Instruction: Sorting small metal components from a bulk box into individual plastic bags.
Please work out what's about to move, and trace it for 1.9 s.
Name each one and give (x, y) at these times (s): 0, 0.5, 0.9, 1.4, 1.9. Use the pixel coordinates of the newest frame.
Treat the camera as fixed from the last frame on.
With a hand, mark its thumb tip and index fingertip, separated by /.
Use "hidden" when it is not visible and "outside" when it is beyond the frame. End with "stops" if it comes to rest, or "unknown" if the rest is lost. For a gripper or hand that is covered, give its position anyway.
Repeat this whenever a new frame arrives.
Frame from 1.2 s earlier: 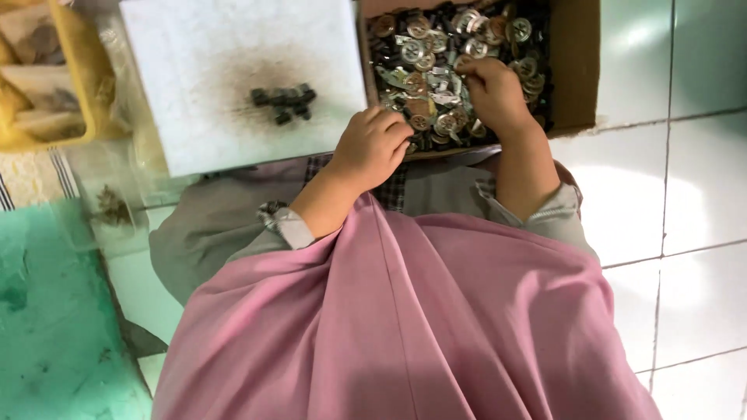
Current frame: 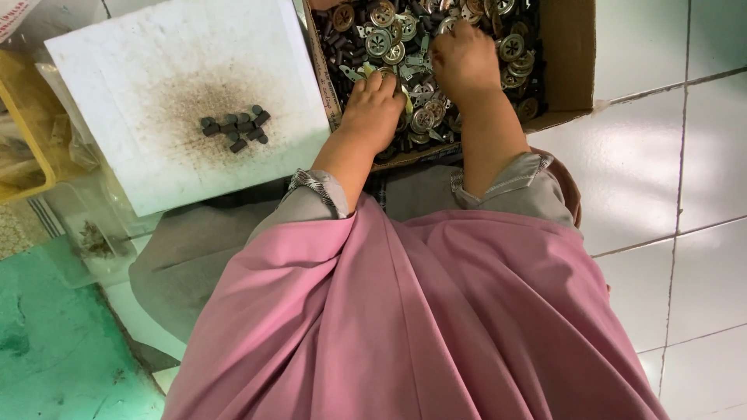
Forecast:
small dark metal component: hidden hidden hidden (420, 74) (404, 70)
left hand: (387, 115)/(396, 101) (383, 120)/(394, 105) (383, 120)/(391, 108) (383, 113)/(393, 105) (393, 92)/(397, 79)
right hand: (441, 52)/(439, 48) (424, 68)/(433, 55) (436, 79)/(427, 73) (427, 81)/(427, 78) (409, 76)/(403, 77)

